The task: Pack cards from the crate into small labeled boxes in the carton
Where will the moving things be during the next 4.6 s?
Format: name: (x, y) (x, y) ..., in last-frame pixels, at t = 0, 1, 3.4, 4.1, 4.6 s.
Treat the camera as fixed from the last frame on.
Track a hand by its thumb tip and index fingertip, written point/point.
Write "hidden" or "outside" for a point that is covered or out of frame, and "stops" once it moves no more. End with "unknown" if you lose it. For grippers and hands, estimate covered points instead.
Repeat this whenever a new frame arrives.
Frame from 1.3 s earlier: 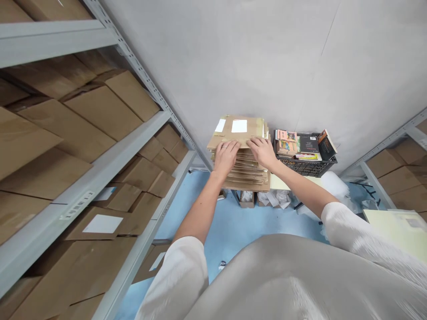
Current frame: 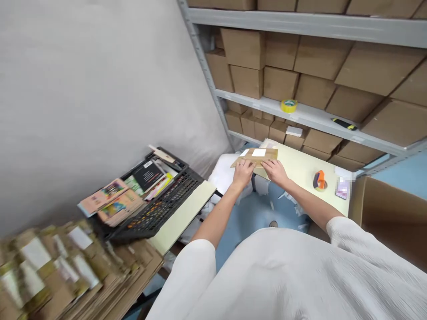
small cardboard box with white labels: (256, 158) (289, 154) (290, 164) (288, 152) (285, 153)
left hand: (252, 167)/(256, 165) (276, 157)/(280, 158) (278, 157)/(275, 155) (276, 141)/(276, 144) (278, 146)/(278, 144)
right hand: (264, 168)/(260, 163) (279, 166)/(279, 164) (306, 167)/(305, 167) (307, 157)/(305, 157) (300, 156)/(298, 158)

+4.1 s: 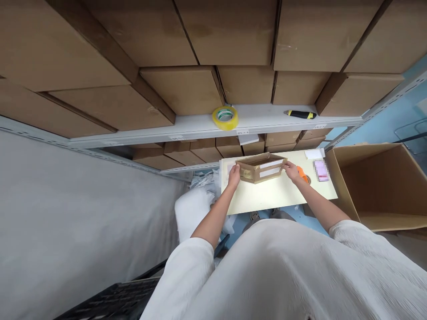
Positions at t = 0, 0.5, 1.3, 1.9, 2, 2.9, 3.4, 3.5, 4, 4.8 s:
small cardboard box with white labels: (261, 168) (260, 173) (261, 176) (261, 176) (261, 175) (264, 178) stops
orange and blue tape dispenser: (304, 176) (304, 176) (304, 176) (304, 176) (304, 176) (304, 176) (304, 176) (299, 174) (298, 176) (285, 160)
left hand: (239, 164)/(241, 165) (246, 169)/(244, 164) (243, 178)/(243, 166) (250, 175)/(244, 165) (251, 175)/(245, 165) (251, 178)/(250, 168) (268, 183)/(273, 177) stops
right hand: (284, 166)/(281, 165) (279, 171)/(276, 172) (279, 175)/(274, 167) (272, 175)/(274, 170) (272, 177)/(274, 169) (276, 178)/(276, 171) (285, 176)/(285, 171) (292, 177)/(293, 175) (295, 179)/(296, 180) (293, 161)/(293, 163)

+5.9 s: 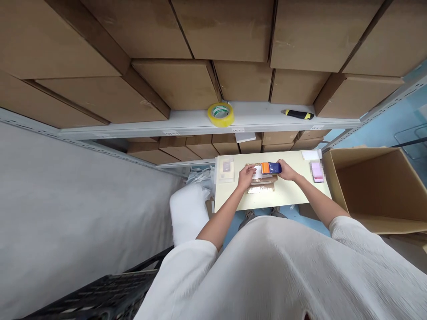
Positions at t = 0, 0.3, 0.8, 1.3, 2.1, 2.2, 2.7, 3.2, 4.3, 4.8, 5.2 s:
orange and blue tape dispenser: (271, 168) (270, 168) (267, 169) (267, 167) (267, 168) (267, 168) (267, 167) (267, 168) (290, 168) (295, 168) (286, 169)
left hand: (254, 168)/(255, 167) (261, 169)/(257, 165) (255, 171)/(248, 164) (246, 169)/(237, 163) (239, 174)/(233, 169) (239, 174)/(234, 170) (245, 174)/(240, 170) (246, 174)/(244, 167) (255, 181)/(254, 164) stops
right hand: (277, 174)/(277, 167) (276, 174)/(275, 167) (276, 174)/(274, 169) (275, 172)/(274, 168) (278, 171)/(275, 168) (277, 171)/(275, 167) (276, 171)/(274, 167) (277, 171)/(274, 167) (304, 171)/(299, 167) (308, 171)/(302, 167) (298, 172)/(290, 165)

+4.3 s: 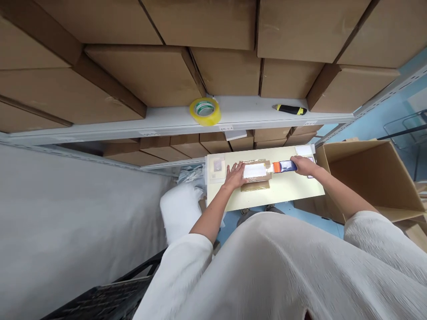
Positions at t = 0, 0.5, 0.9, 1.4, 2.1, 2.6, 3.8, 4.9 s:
orange and blue tape dispenser: (284, 166) (289, 166) (280, 167) (277, 166) (276, 173) (290, 167) (295, 168) (295, 168)
left hand: (249, 180)/(246, 163) (248, 181)/(247, 163) (248, 182)/(247, 164) (250, 182)/(247, 163) (251, 182)/(248, 164) (251, 182)/(247, 164) (246, 173)/(240, 164) (238, 168)/(235, 167)
right hand: (298, 169)/(293, 164) (302, 168)/(296, 164) (292, 169)/(284, 163) (285, 170)/(280, 161) (283, 177)/(280, 169) (294, 169)/(294, 170) (265, 169)/(268, 160) (270, 165)/(272, 165)

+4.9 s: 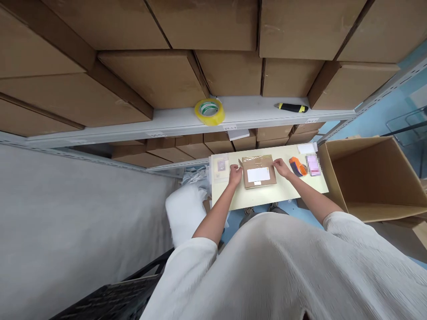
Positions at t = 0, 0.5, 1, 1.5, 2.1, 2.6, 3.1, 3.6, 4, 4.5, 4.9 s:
small cardboard box with white labels: (258, 172) (258, 166) stops
card in clear plastic sleeve: (221, 169) (221, 169) (221, 169) (221, 169) (221, 169) (221, 169) (222, 169) (221, 169) (221, 168) (213, 165) (234, 152)
left hand: (241, 167)/(238, 166) (239, 159)/(232, 156) (238, 166)/(230, 159) (246, 172)/(246, 165) (247, 179)/(247, 166) (221, 169)/(219, 164) (219, 171)/(209, 168) (219, 172)/(214, 169) (218, 173)/(213, 169) (206, 170)/(205, 167) (221, 158)/(220, 154)
right hand: (272, 163)/(274, 163) (277, 155)/(275, 152) (276, 160)/(274, 159) (264, 168)/(260, 168) (267, 176)/(263, 156) (269, 174)/(263, 154) (269, 175)/(263, 153) (269, 174)/(264, 152) (269, 174)/(263, 152) (268, 174)/(264, 152) (267, 174)/(267, 148)

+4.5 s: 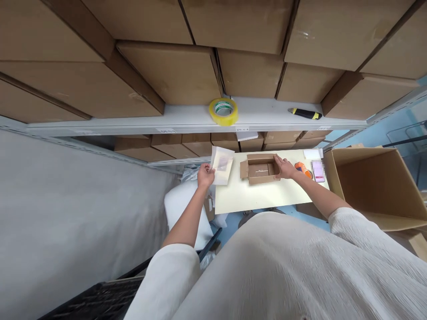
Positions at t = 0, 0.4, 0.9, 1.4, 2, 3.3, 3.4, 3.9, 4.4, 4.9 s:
card in clear plastic sleeve: (222, 165) (246, 154) (269, 163) (268, 168) (268, 168) (268, 168) (268, 168) (268, 168) hidden hidden
left hand: (213, 170)/(212, 166) (230, 159)/(229, 155) (253, 162)/(255, 160) (248, 164)/(252, 162) (236, 173)/(237, 172) (255, 178)/(246, 162) (254, 175)/(245, 161) (253, 168)/(244, 159) (253, 169)/(245, 160) (257, 173)/(258, 164)
right hand: (274, 178)/(272, 155) (274, 177)/(276, 152) (273, 177)/(278, 151) (274, 177)/(275, 152) (291, 162)/(286, 161) (276, 164)/(275, 151) (276, 161)/(276, 153) (278, 157)/(278, 158) unknown

